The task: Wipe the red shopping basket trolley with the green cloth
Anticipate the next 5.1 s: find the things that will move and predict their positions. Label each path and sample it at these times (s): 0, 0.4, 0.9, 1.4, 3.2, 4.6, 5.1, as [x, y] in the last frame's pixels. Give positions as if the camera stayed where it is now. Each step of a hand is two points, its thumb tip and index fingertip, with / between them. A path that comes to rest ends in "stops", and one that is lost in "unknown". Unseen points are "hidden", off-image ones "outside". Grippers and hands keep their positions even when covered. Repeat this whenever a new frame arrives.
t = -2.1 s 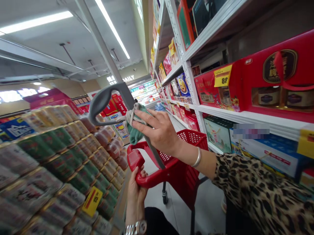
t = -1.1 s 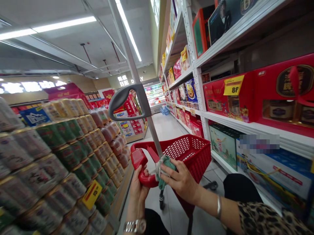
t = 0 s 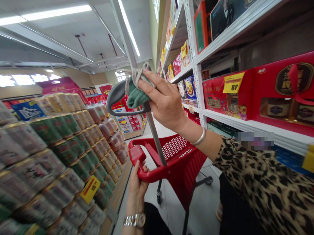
green cloth: [137, 90] [138, 100] [154, 130] [142, 95] [151, 135] [182, 155] [175, 155]
left hand: [140, 162]/[143, 161] [140, 162]/[143, 161] [140, 162]/[142, 162] [141, 163]/[142, 162] [139, 163]/[142, 161] [137, 161]/[142, 158] [136, 157]/[141, 155]
right hand: [148, 96]/[133, 82] [149, 108]/[131, 99] [159, 136]/[147, 133] [153, 99]/[133, 89] [152, 143]/[144, 143] [189, 160]/[179, 154] [181, 157]/[172, 153]

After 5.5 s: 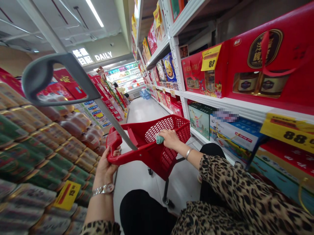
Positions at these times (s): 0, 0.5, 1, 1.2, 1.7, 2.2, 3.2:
red shopping basket trolley: [156, 148] [155, 146] [158, 147] [158, 136] [157, 131] [155, 132] [156, 128]
green cloth: [159, 138] [157, 139] [153, 141] [142, 145] [149, 139] [164, 128] [185, 118]
left hand: [111, 148]/[116, 146] [120, 142]/[117, 141] [130, 139]/[126, 146] [128, 140]/[125, 146] [121, 138]/[118, 144] [127, 129]/[124, 136] [131, 127]/[128, 134]
right hand: [165, 139]/[159, 138] [162, 140]/[157, 139] [158, 141]/[150, 140] [147, 145]/[139, 145] [150, 139]/[145, 140] [165, 128]/[161, 128] [188, 118]/[183, 115]

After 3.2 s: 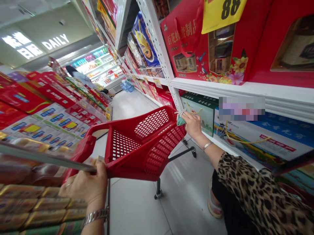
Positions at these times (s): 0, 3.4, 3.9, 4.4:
green cloth: [181, 119] [144, 163] [162, 149] [176, 137]
right hand: [185, 120]/[177, 116] [145, 171]/[141, 171] [164, 153]/[160, 156] [177, 139]/[173, 141]

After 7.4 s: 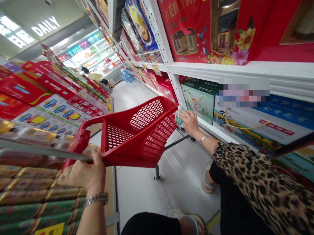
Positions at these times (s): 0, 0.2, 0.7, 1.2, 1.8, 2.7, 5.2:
green cloth: [179, 118] [166, 130] [148, 158] [164, 139] [175, 123] [152, 131] [169, 118]
left hand: [94, 151]/[92, 161] [92, 152]/[92, 161] [96, 152]/[97, 158] [96, 152]/[96, 160] [93, 151]/[92, 161] [95, 155]/[92, 168] [103, 157]/[101, 166]
right hand: [181, 119]/[175, 117] [169, 133]/[164, 133] [151, 162]/[148, 164] [165, 142]/[163, 144] [177, 125]/[174, 126] [156, 133]/[147, 133] [171, 117]/[165, 115]

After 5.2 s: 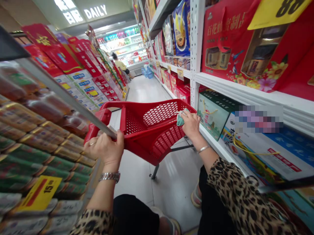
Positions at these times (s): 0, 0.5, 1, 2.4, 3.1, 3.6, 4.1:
red shopping basket trolley: [150, 131] [146, 135] [149, 130] [135, 157] [132, 162] [136, 159] [139, 152]
green cloth: [181, 119] [159, 129] [135, 142] [174, 140] [173, 146] [170, 164] [152, 186]
left hand: [118, 131]/[114, 138] [120, 131]/[117, 140] [121, 134]/[119, 142] [83, 156]/[78, 165] [72, 160]/[60, 154] [121, 156]/[89, 168] [124, 154]/[106, 155]
right hand: [183, 119]/[178, 115] [163, 132]/[155, 127] [142, 142]/[131, 138] [181, 143]/[173, 137] [181, 146]/[174, 145] [182, 166]/[172, 161] [159, 187]/[147, 181]

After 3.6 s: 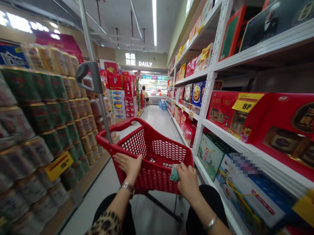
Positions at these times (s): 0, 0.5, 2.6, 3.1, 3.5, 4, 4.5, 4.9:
red shopping basket trolley: [151, 160] [154, 156] hidden hidden hidden [160, 152] stops
green cloth: [175, 174] [159, 183] [187, 179] [181, 180] [153, 193] [173, 190] [177, 198] [151, 196]
left hand: [140, 154]/[116, 155] [141, 155]/[126, 152] unknown
right hand: [184, 177]/[176, 172] [164, 185]/[156, 177] [193, 181]/[183, 175] [186, 182]/[177, 177] [152, 207]/[148, 206] [171, 199]/[167, 200] [176, 205]/[172, 206] [150, 208]/[145, 207]

